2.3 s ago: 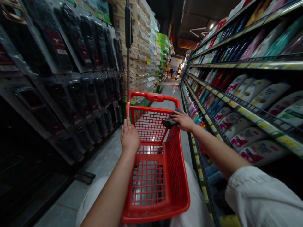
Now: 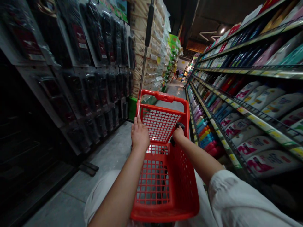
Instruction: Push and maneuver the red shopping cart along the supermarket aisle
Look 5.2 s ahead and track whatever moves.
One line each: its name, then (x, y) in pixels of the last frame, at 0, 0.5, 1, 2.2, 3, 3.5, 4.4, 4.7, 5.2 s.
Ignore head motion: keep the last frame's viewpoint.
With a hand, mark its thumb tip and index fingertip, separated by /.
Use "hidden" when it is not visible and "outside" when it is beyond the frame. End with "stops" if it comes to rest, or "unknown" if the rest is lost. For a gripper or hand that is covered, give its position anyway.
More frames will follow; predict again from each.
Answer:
red shopping cart: (162, 151) (161, 154) (163, 152) (160, 152) (159, 152) (158, 146) stops
dark gray cleaning cloth: (177, 132) hidden hidden (155, 147) (155, 141) (165, 110) (173, 116) (170, 119) (168, 124)
left hand: (144, 130)/(144, 126) (144, 130)/(144, 126) (145, 130)/(144, 127) (146, 131)/(144, 126) (144, 130)/(143, 124) (142, 132)/(144, 131) (142, 137)/(144, 132) (142, 136)/(146, 130) (140, 133)/(139, 120)

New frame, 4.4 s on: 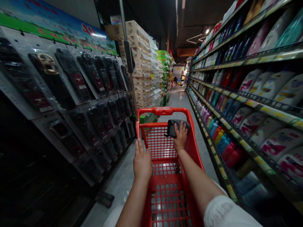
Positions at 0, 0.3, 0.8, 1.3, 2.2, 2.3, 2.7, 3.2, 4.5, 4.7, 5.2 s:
red shopping cart: (167, 168) (167, 167) (167, 166) (166, 167) (166, 169) (166, 169) (167, 168) (167, 169) (168, 174) stops
dark gray cleaning cloth: (177, 128) (175, 132) (174, 136) (161, 144) (174, 159) (173, 160) (157, 164) (157, 168) (172, 167) (159, 177) (173, 169)
left hand: (148, 158)/(149, 153) (148, 157)/(151, 150) (145, 155)/(142, 141) (145, 155)/(140, 142) (145, 155)/(140, 142) stops
right hand: (177, 138)/(175, 124) (171, 141)/(177, 129) (175, 144)/(173, 132) (164, 150)/(157, 144) (174, 162)/(170, 156) (175, 164)/(172, 157) (150, 168)/(147, 165) (157, 172)/(152, 165) (171, 174)/(167, 162) (156, 189)/(149, 177) (171, 180)/(170, 164)

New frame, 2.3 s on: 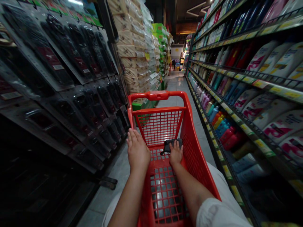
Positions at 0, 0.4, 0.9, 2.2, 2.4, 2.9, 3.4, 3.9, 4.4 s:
red shopping cart: (165, 156) (165, 155) (165, 156) (167, 162) stops
dark gray cleaning cloth: (171, 146) (155, 151) (156, 154) (170, 152) (158, 163) (171, 154) (161, 179) (165, 200) (165, 214)
right hand: (173, 150)/(171, 143) (149, 155)/(145, 152) (155, 158)/(151, 152) (170, 159)/(165, 148) (155, 174)/(147, 163) (169, 164)/(169, 150) (167, 194)/(155, 176) (177, 212)/(159, 206) (182, 226)/outside

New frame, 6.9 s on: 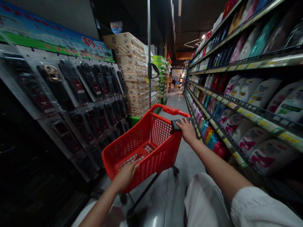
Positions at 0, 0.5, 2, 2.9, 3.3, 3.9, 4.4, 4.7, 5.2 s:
red shopping cart: (146, 149) (147, 150) (137, 152) (141, 145) (141, 144) (142, 144) stops
dark gray cleaning cloth: (180, 125) (183, 126) (169, 131) (176, 119) (172, 136) (166, 133) (159, 145) (171, 128) (171, 132)
left hand: (138, 165)/(141, 167) (138, 164)/(137, 170) (156, 143)/(155, 153) (163, 137)/(162, 146) unknown
right hand: (182, 129)/(174, 124) (187, 133)/(177, 125) (172, 139)/(169, 125) (175, 125)/(178, 118) (171, 141)/(173, 134) (170, 139)/(166, 128) (162, 144)/(155, 141) (177, 133)/(173, 125) (172, 136)/(167, 131)

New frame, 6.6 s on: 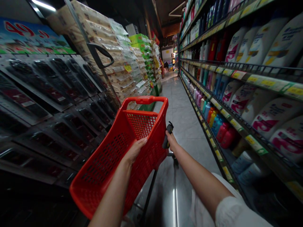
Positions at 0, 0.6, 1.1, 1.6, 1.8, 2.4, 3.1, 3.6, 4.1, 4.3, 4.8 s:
dark gray cleaning cloth: (168, 135) (171, 144) (168, 142) (161, 124) (159, 130) (157, 140) (155, 143) (148, 148) (158, 125) (151, 137) (159, 129)
left hand: (150, 140)/(154, 138) (151, 140)/(155, 138) (150, 139)/(154, 138) (150, 138)/(154, 135) (150, 138)/(154, 135) (146, 144)/(151, 141) (142, 147)/(148, 145) (136, 141)/(148, 143) (140, 134)/(150, 140) (145, 133)/(151, 134) (148, 140)/(150, 139)
right hand: (165, 128)/(165, 126) (169, 138)/(166, 140) (167, 135)/(166, 136) (162, 129)/(160, 122) (164, 135)/(159, 127) (162, 144)/(153, 139) (162, 145)/(152, 139) (153, 150)/(140, 146) (165, 133)/(157, 120) (159, 141)/(149, 134) (166, 138)/(158, 127)

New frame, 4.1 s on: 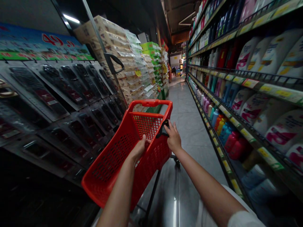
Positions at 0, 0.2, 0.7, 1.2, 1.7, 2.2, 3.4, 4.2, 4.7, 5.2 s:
red shopping cart: (133, 153) (133, 153) (131, 155) (132, 155) (131, 153) (135, 148) (137, 145) (134, 146) hidden hidden
dark gray cleaning cloth: (165, 129) (158, 140) (166, 133) (174, 132) (173, 139) hidden (163, 137) (158, 139) (150, 153) (168, 145)
left hand: (148, 136)/(156, 143) (152, 136)/(158, 138) (155, 143)/(157, 142) (155, 145)/(158, 146) (156, 143)/(160, 144) (156, 143)/(159, 144) (155, 136)/(159, 138) (154, 135)/(158, 137) unknown
right hand: (172, 137)/(164, 124) (165, 145)/(156, 137) (172, 143)/(165, 131) (171, 131)/(171, 128) (172, 135)/(172, 134) unknown

